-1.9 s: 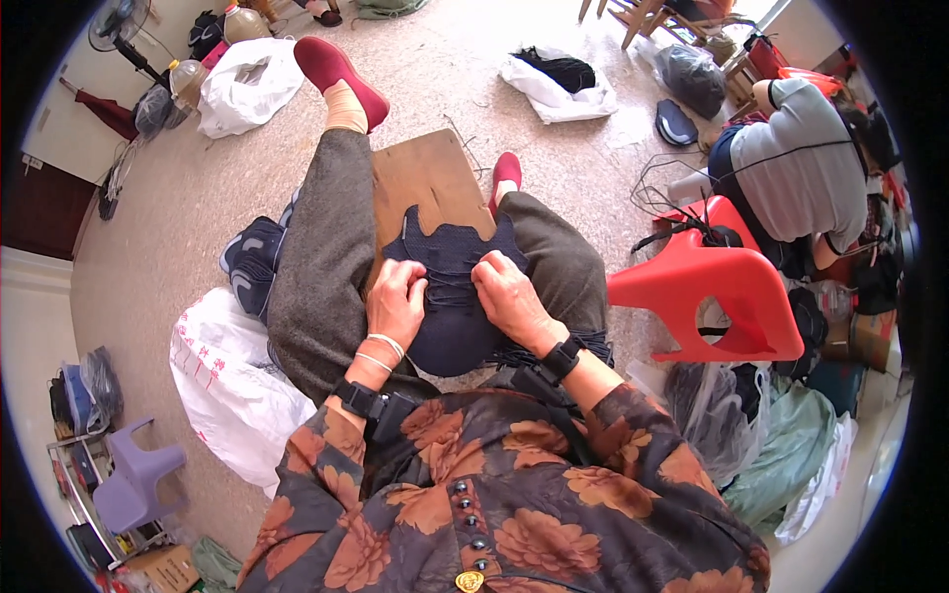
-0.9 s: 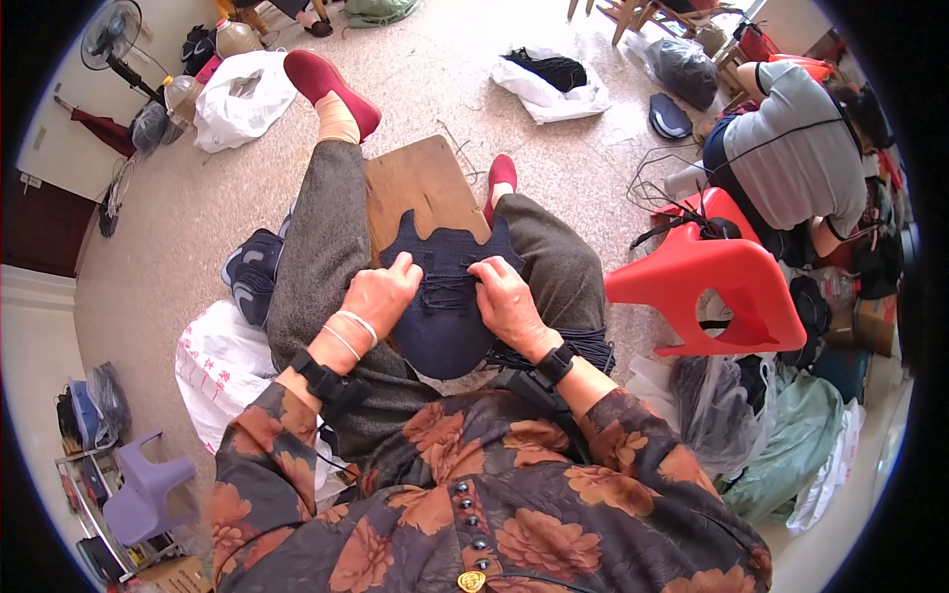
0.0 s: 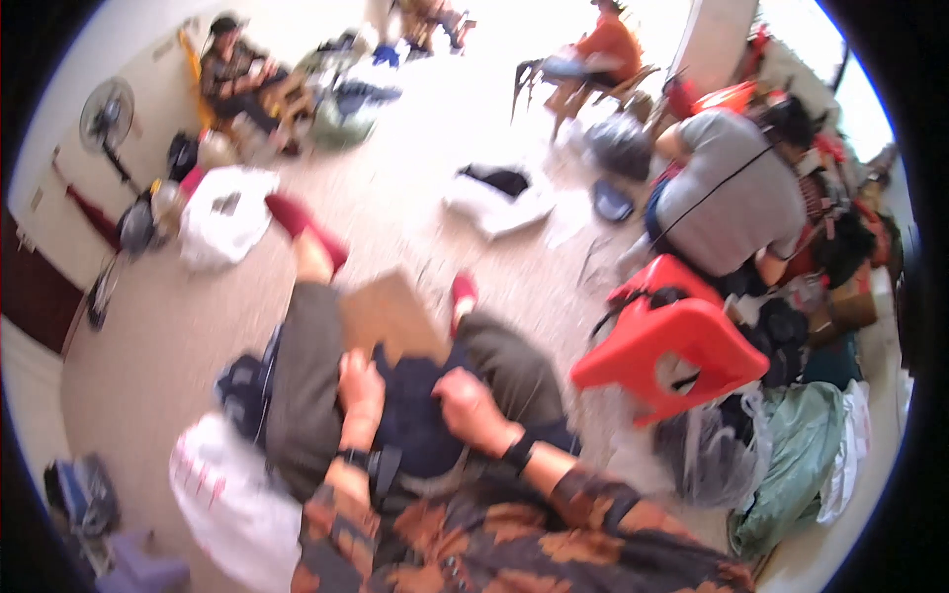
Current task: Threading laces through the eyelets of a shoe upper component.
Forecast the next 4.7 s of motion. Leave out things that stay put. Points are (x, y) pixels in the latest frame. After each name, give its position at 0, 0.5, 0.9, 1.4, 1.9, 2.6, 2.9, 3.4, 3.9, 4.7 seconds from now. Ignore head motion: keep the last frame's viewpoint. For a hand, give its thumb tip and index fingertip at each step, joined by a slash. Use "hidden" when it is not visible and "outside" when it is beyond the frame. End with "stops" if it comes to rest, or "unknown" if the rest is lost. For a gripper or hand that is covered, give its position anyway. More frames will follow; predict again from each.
left hand: (375, 363)/(368, 356) (374, 367)/(370, 367) (377, 361)/(378, 360) (390, 388)/(390, 389) (387, 392)/(386, 394) (391, 391)/(389, 391) (399, 393)/(393, 392) (394, 390)/(389, 388) (395, 396)/(390, 395) (397, 391)/(395, 388)
right hand: (454, 398)/(444, 391) (448, 404)/(440, 396) (454, 395)/(445, 388) (446, 397)/(438, 388) (429, 402)/(416, 385) (432, 398)/(421, 378) (434, 398)/(422, 381) (426, 392)/(424, 382) stops

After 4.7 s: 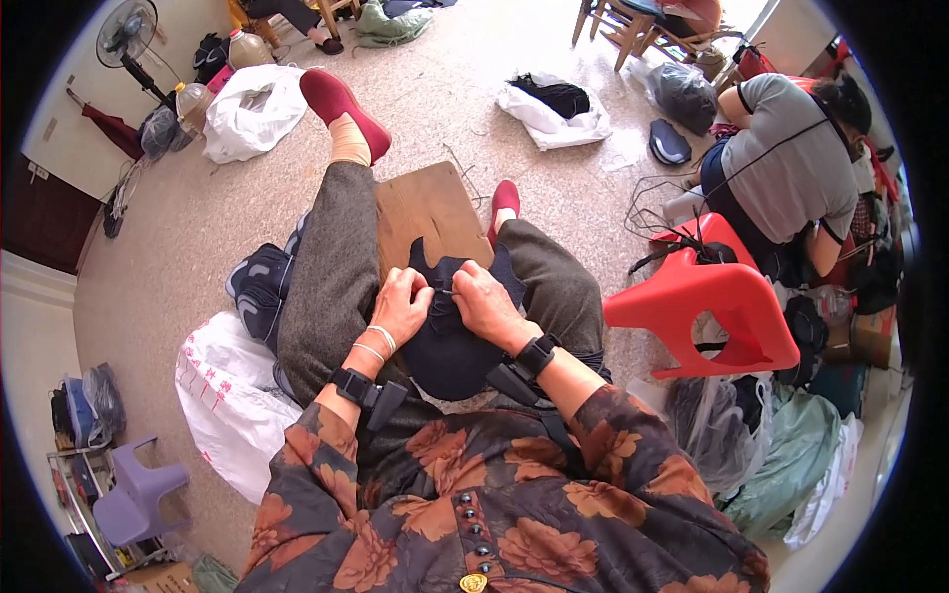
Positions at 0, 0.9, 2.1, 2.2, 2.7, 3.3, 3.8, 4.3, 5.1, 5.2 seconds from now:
dark navy shoelace: (443, 307) (440, 306) (468, 311) (471, 313) (472, 312) (456, 308) stops
left hand: (424, 290)/(421, 287) (429, 293)/(426, 292) (463, 293)/(469, 273) (468, 294)/(477, 278) (466, 293)/(470, 285) (449, 282)/(448, 279) (449, 288)/(448, 287) stops
right hand: (456, 293)/(458, 288) (451, 292)/(453, 288) (478, 292)/(484, 289) (477, 292)/(484, 288) (483, 293)/(483, 283) (487, 290)/(487, 282) (483, 307)/(480, 289) stops

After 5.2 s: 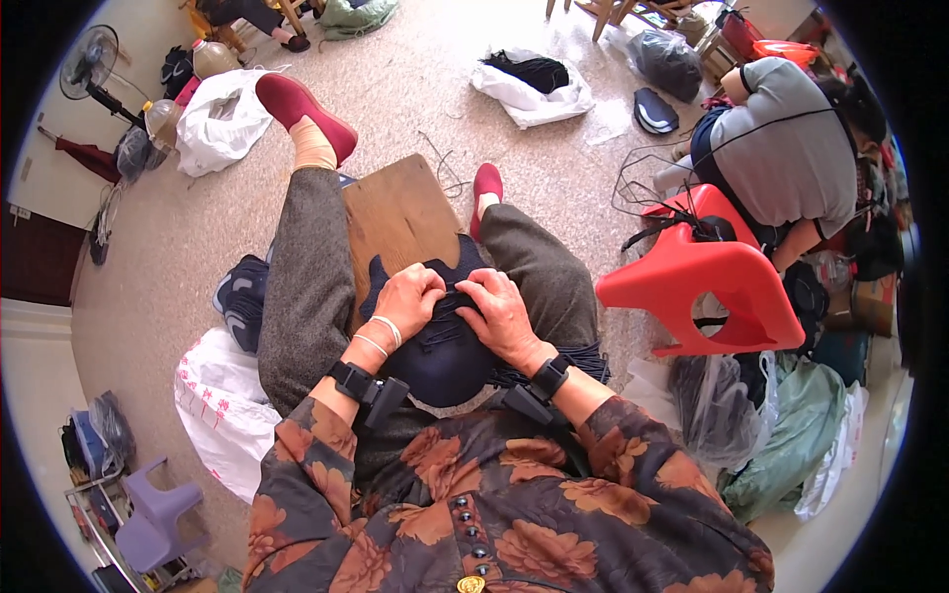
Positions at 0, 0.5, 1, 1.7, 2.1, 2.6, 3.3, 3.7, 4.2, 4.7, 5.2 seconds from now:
navy knit shoe upper: (445, 329) (450, 330) (443, 328) (444, 322) (437, 323) (443, 329) (442, 327) (443, 325) (440, 316) (434, 314) (431, 305)
dark navy shoelace: (445, 314) (453, 314) (446, 315) (452, 314) (440, 320) (439, 323) (440, 318) (441, 313) (436, 305) (427, 302) (427, 290)
bundle of navy laces: (584, 363) (584, 363) (584, 363) (584, 363) (584, 363) (584, 363) (584, 363) (584, 363) (584, 363) (584, 363) (530, 380)
left hand: (439, 291)/(436, 290) (444, 290)/(441, 290) (438, 307)/(428, 292) (444, 317)/(441, 315) (419, 338)/(422, 345) (407, 315)/(406, 321) (424, 313)/(417, 306) (427, 312)/(416, 300) (416, 305)/(408, 280) (401, 300)/(392, 289) (412, 292)/(400, 276)
right hand: (466, 309)/(463, 285) (468, 296)/(468, 287) (478, 289)/(482, 289) (477, 322)/(478, 324) (476, 304)/(477, 299) (499, 296)/(494, 290) (467, 293)/(470, 291) (470, 290)/(470, 281) (473, 309)/(491, 263) (488, 297)/(505, 259) (548, 378)/(549, 373)

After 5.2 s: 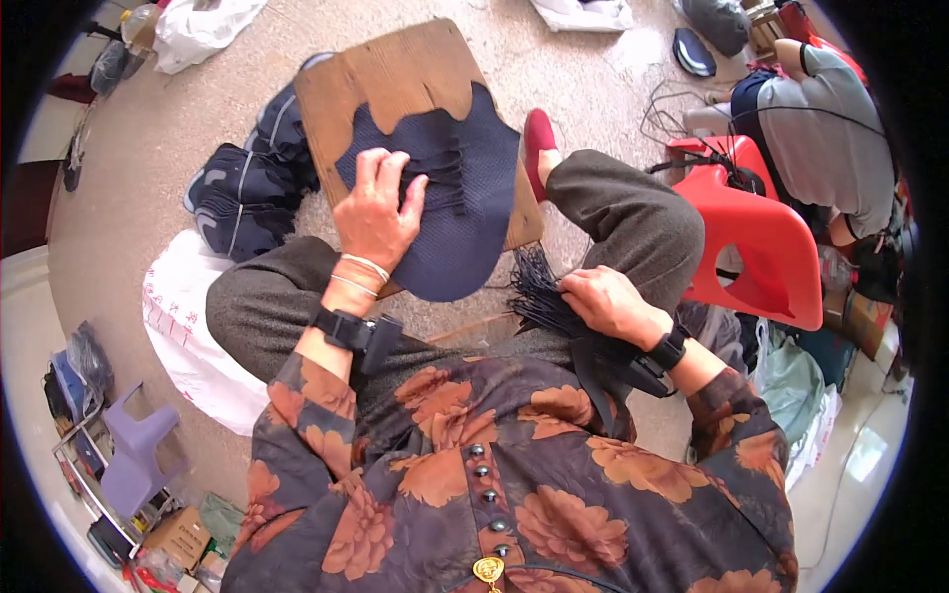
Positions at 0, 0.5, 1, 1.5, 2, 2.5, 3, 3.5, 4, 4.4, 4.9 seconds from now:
navy knit shoe upper: (442, 193) (436, 148) (455, 142) (417, 144) (411, 139) (409, 141) (419, 139) (415, 132) (421, 135) (423, 133) (440, 127)
dark navy shoelace: (439, 173) (424, 136) (433, 134) hidden hidden hidden hidden hidden hidden hidden hidden
bundle of navy laces: (546, 296) (548, 307) (573, 364) stops
left hand: (420, 174)/(406, 153) (398, 146)/(393, 123) (362, 147)/(365, 128) (318, 148)/(320, 122) (316, 144)/(312, 118) (315, 146)/(311, 119) (331, 141)/(319, 116) (317, 141)/(305, 115) (314, 144)/(304, 117) (318, 146)/(308, 118) (329, 149)/(330, 123)
right hand: (568, 296)/(569, 291) (574, 310)/(574, 297) (650, 293)/(648, 287) (537, 360)/(537, 359) (559, 313)/(551, 314) (539, 285)/(523, 282) (521, 323)/(510, 323) (533, 302)/(520, 305) (552, 301)/(540, 300) (593, 297)/(597, 294) (596, 255)/(594, 251)

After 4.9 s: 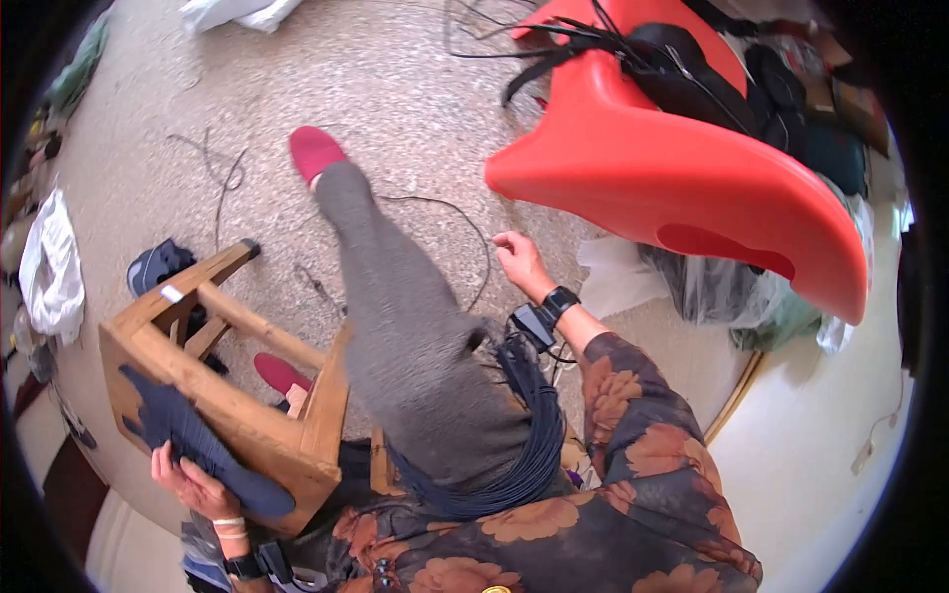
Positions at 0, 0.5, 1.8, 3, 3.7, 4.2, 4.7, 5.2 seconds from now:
navy knit shoe upper: (196, 442) (198, 456) (164, 443) stops
bundle of navy laces: (531, 452) (531, 452) (449, 400) (495, 337) (538, 380) (547, 392) (518, 398) (502, 400)
left hand: (181, 459)/(164, 439) (180, 463)/(168, 449) (141, 444)/(129, 436) (169, 412)/(159, 395) (165, 427)/(168, 418) (160, 430)/(170, 433) (157, 420)/(164, 403) (156, 406)/(168, 386)
right hand: (506, 246)/(503, 239) (427, 159)/(407, 152) (459, 458)/(441, 396) (494, 384)/(475, 374) (471, 377)/(446, 363) (460, 365)/(442, 355) (420, 353)/(404, 346) (402, 359)/(396, 354)

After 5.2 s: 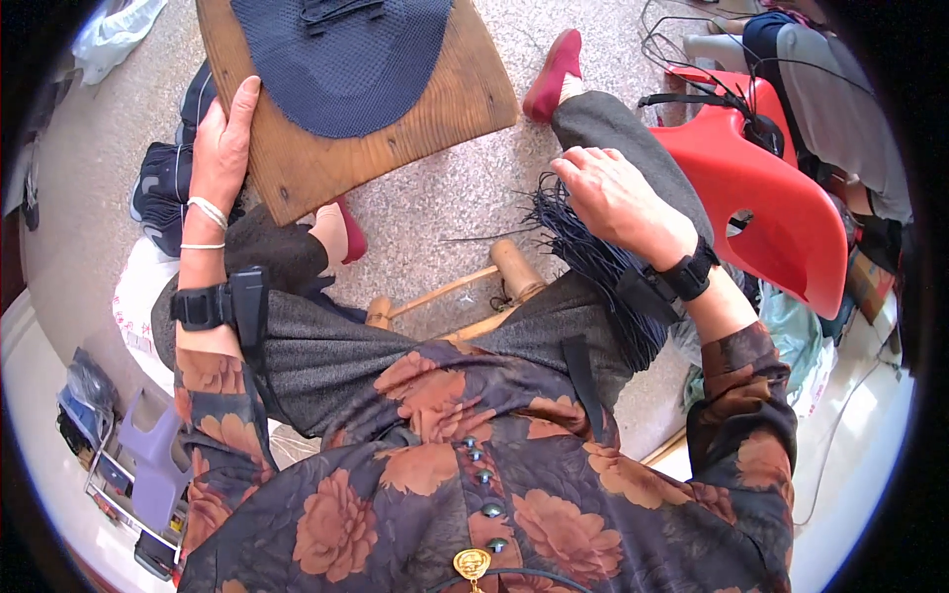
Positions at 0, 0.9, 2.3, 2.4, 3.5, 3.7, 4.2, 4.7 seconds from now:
navy knit shoe upper: (344, 53) (344, 53) (344, 53) (344, 53) (348, 151) (333, 236) (270, 343) (289, 344)
dark navy shoelace: (341, 13) (341, 13) (341, 13) (341, 13) (334, 131) (320, 227) (260, 345) (273, 342)
bundle of navy laces: (605, 274) (573, 209) (575, 240) (575, 238) (548, 282) stops
left hand: (251, 80)/(255, 92) (174, 150)/(171, 142) (318, 181)/(287, 159) (313, 180)/(282, 158) (284, 133)/(311, 108) (273, 238)/(278, 188) (213, 330)/(204, 318) (264, 305)/(249, 297)
right hand: (577, 186)/(571, 180) (458, 235)/(456, 230) (590, 243)/(584, 229) (590, 243)/(584, 227) (446, 167)/(426, 154) (438, 254)/(419, 241) (307, 275)/(303, 267) (331, 274)/(320, 271)

